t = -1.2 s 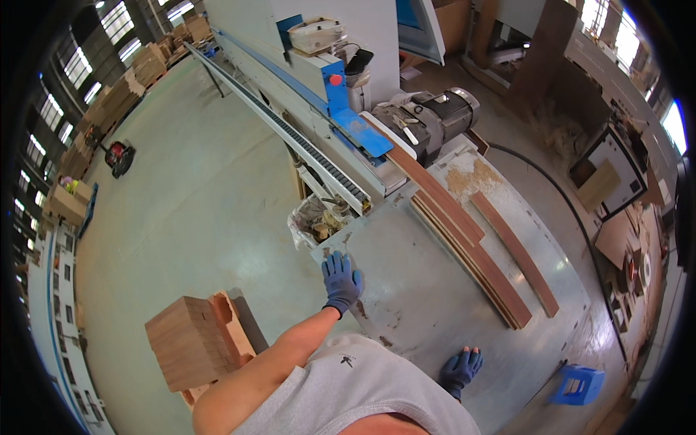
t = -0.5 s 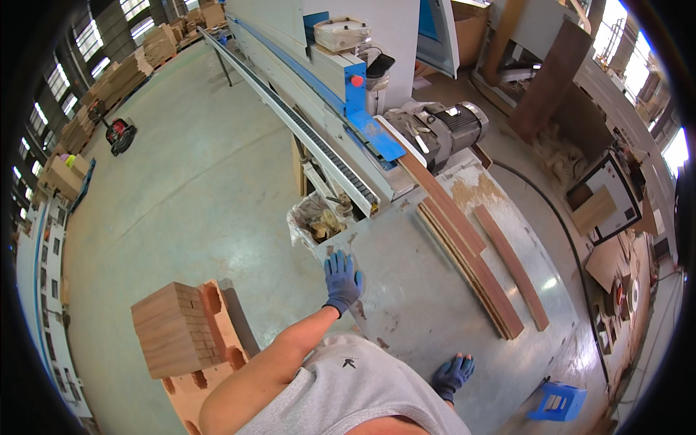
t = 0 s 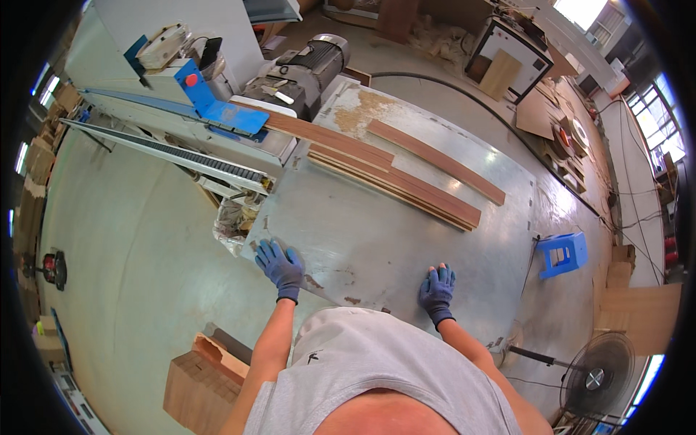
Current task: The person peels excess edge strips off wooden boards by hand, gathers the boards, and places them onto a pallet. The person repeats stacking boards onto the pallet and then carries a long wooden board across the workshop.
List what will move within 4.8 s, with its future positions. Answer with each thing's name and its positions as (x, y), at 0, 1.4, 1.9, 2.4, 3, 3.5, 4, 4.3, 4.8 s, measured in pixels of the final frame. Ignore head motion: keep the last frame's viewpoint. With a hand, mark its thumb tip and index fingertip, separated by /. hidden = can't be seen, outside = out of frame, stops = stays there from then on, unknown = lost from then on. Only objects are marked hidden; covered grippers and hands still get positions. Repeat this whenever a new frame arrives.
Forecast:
long narrow brown wooden board: (438, 159) (450, 150) (473, 167) (391, 139) (185, 302) (121, 323) (88, 288) (75, 273) (65, 243)
left hand: (289, 250)/(272, 239) (284, 256)/(267, 244) (279, 252)/(265, 242) (352, 240)/(350, 224) (212, 309)/(214, 290) (126, 324)/(119, 309) (91, 301)/(87, 292) (80, 290)/(78, 283) (67, 249)/(68, 244)
right hand: (426, 282)/(432, 269) (472, 179)/(480, 165) (490, 181)/(484, 193) (452, 207)/(456, 181) (295, 299)/(276, 289) (186, 299)/(175, 288) (108, 251)/(107, 245) (87, 237)/(85, 233) (80, 211)/(82, 210)

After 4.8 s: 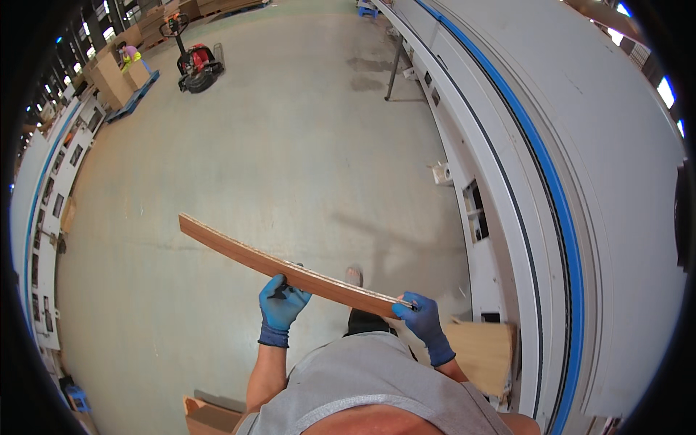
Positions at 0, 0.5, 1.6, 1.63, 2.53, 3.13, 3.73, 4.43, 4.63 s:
long narrow brown wooden board: (288, 274) (284, 138) (310, 27) (311, 27) (312, 2) outside outside outside outside
left hand: (278, 278)/(287, 266) (271, 143)/(278, 138) (303, 29)/(307, 30) (303, 28)/(307, 29) outside/(312, 1) outside outside outside outside
right hand: (397, 306)/(398, 303) (362, 137)/(363, 138) (347, 26)/(346, 28) (346, 25)/(346, 26) (343, 5)/(343, 6) outside outside outside outside

